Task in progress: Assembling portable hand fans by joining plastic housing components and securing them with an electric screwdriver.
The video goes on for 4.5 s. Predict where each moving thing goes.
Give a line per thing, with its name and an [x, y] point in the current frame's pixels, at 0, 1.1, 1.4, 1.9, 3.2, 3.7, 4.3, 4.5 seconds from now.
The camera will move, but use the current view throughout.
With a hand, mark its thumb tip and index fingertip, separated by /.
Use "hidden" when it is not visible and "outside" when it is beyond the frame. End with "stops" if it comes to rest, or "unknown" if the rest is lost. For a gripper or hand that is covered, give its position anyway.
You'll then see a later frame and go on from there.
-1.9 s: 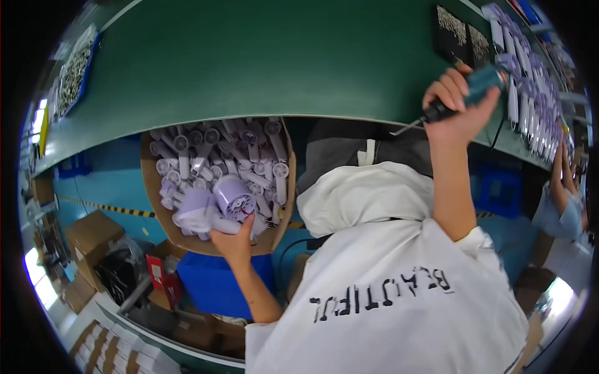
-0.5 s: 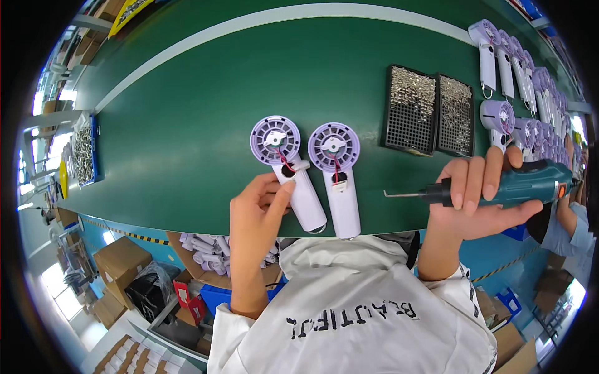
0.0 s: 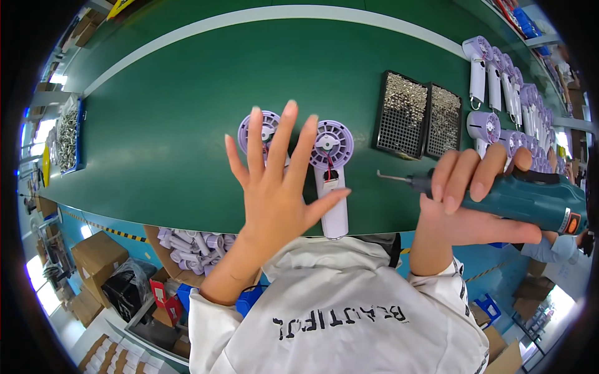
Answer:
teal electric screwdriver: [501, 196] [472, 180] [450, 203] [440, 181] [529, 193] [519, 148] [531, 162] [528, 165]
purple and white hand fan: [270, 163] [286, 172] [287, 173] [289, 179] [305, 151] [307, 142] [320, 141] [321, 134]
purple and white hand fan: [329, 175] [341, 184] [343, 185] [335, 181] [344, 163] [344, 157] [358, 152] [364, 146]
left hand: [340, 187]/[308, 122] [356, 178]/[328, 131] [356, 179]/[328, 133] [350, 206]/[333, 170] [347, 178]/[351, 161] [349, 173]/[347, 157] [355, 185]/[355, 161] [384, 178]/[388, 142]
right hand: [534, 256]/[526, 158] [521, 239]/[478, 113] [463, 275]/[422, 144] [474, 252]/[411, 141] [553, 242]/[559, 164] [541, 194]/[525, 120] [568, 196]/[553, 133] [574, 196]/[554, 130]

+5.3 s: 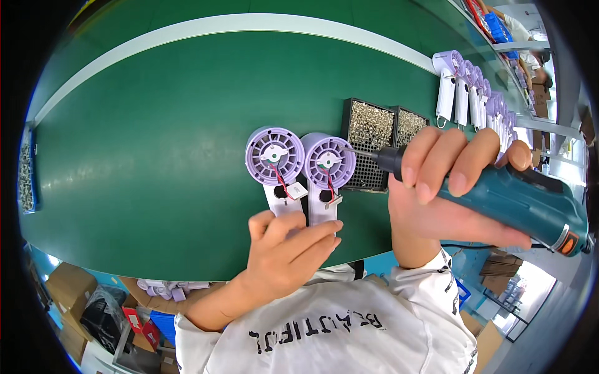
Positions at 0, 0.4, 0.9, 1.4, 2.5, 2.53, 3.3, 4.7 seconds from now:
teal electric screwdriver: [487, 192] [477, 178] [443, 268] [352, 285] [339, 283] [339, 285] [437, 256] [477, 217]
purple and white hand fan: [283, 192] [283, 191] [288, 190] [286, 190] [285, 190] [285, 190] [272, 186] [284, 185]
left hand: [324, 241]/[325, 236] [323, 239]/[323, 236] [329, 234]/[325, 233] [327, 234]/[323, 232] [327, 236]/[320, 232] [327, 236]/[320, 232] [253, 124]/[276, 123] [308, 142]/[325, 121]
right hand: [526, 257]/[526, 152] [514, 246]/[504, 131] [454, 308]/[486, 274] [329, 279]/[358, 300] [313, 272]/[338, 296] [314, 274]/[339, 297] [427, 302]/[451, 206] [490, 294]/[508, 185]

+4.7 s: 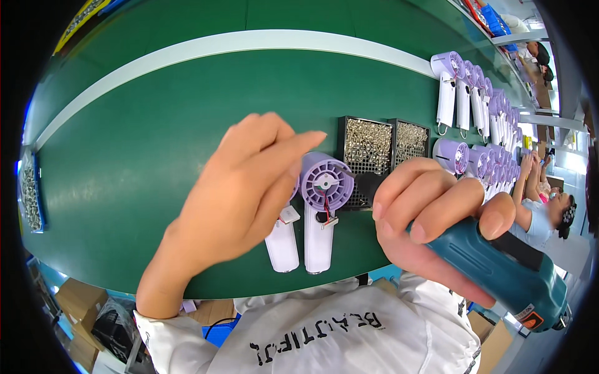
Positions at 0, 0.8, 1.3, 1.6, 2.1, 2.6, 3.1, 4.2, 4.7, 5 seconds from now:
teal electric screwdriver: [468, 252] [456, 178] [454, 166] [457, 164] [480, 258] [469, 292] [469, 297] [481, 256] [458, 251] [478, 266]
purple and white hand fan: [278, 217] [280, 209] [279, 208] [276, 210] [272, 206] [269, 216] stops
purple and white hand fan: [321, 213] [328, 207] [327, 205] [325, 205] [320, 189] [318, 199] [319, 199] [319, 197] [319, 212] [320, 214]
left hand: [299, 173]/[315, 149] [334, 255]/[341, 246] [333, 255]/[341, 242] [332, 254]/[337, 247] [331, 245]/[331, 241] [333, 256]/[333, 250] [331, 257]/[333, 252] [323, 250]/[325, 238] [325, 260]/[328, 249] [340, 276]/[355, 260]
right hand: [480, 321]/[500, 229] [468, 264]/[399, 118] [467, 245]/[399, 119] [456, 251]/[386, 123] [491, 320]/[503, 235] [497, 327]/[491, 284] [496, 326]/[470, 287] [497, 287]/[484, 232] [475, 277]/[457, 230] [504, 285]/[494, 242]

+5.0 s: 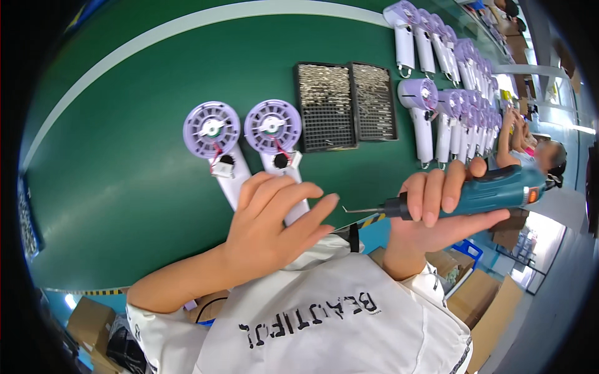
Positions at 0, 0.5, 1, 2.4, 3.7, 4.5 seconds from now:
teal electric screwdriver: [468, 194] [451, 181] [426, 139] [385, 132] [481, 165] [429, 217]
purple and white hand fan: [226, 163] [226, 163] [234, 158] [231, 158] [237, 177] [240, 185]
left hand: [315, 230]/[325, 204] [311, 224]/[309, 207] [302, 208]/[300, 201] [297, 203]/[299, 191] [304, 195]/[305, 177] [257, 193]/[250, 166]
right hand: [504, 216]/[478, 161] [501, 206]/[468, 140] [480, 243]/[369, 69] [372, 184]/[282, 115] [524, 200]/[505, 118] [483, 282]/[388, 145]

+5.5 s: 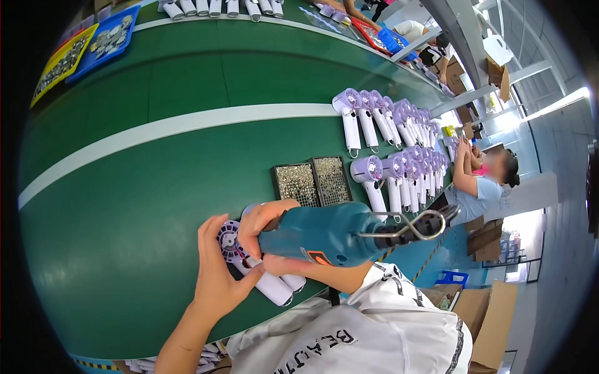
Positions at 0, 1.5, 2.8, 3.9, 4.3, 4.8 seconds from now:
teal electric screwdriver: [323, 234] [420, 194] [317, 214] [201, 210] [370, 171] [379, 220]
purple and white hand fan: [251, 266] [256, 258] [244, 258] [235, 264] [250, 266] [247, 275]
left hand: [258, 267]/[224, 217] [257, 253]/[251, 235] [222, 226]/[219, 219] [213, 243]/[209, 232] [222, 247]/[221, 241] [245, 272]/[244, 263]
right hand: [256, 243]/[257, 236] [452, 209]/[427, 165] [353, 246]/[245, 179] [226, 257]/[197, 207] [389, 199]/[301, 164] [436, 225]/[376, 183]

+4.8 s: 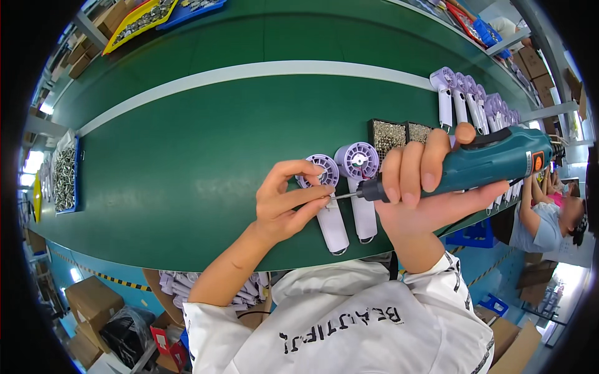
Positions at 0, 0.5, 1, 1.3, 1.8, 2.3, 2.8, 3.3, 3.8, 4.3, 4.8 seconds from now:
teal electric screwdriver: [463, 166] [450, 162] [457, 163] [455, 164] [452, 160] [420, 203] [378, 221] [370, 192] [491, 185] [446, 211] [440, 209]
purple and white hand fan: [326, 201] [326, 203] [326, 201] [326, 203] [327, 201] [324, 202] [331, 199] [327, 208] [321, 192] [318, 183] [167, 135]
purple and white hand fan: [361, 187] [361, 187] [361, 187] [361, 187] [361, 187] [361, 187] [361, 187] [361, 187] [361, 187] [359, 182] [201, 120]
left hand: [324, 200]/[328, 188] [329, 203]/[333, 194] [329, 202]/[333, 193] [331, 206]/[335, 197] [330, 206]/[333, 199] [327, 211]/[325, 143] [321, 211]/[322, 164] [322, 210]/[326, 164] [323, 196]/[310, 139] [359, 214]/[335, 189] [201, 152]/[178, 146]
right hand: [510, 194]/[466, 122] [500, 183]/[458, 118] [504, 183]/[459, 119] [504, 191]/[451, 124] [502, 184]/[444, 119] [446, 254]/[383, 170] [320, 232]/[302, 194] [300, 212]/[306, 193] [505, 226]/[470, 153] [458, 220]/[428, 201] [456, 208]/[434, 193]

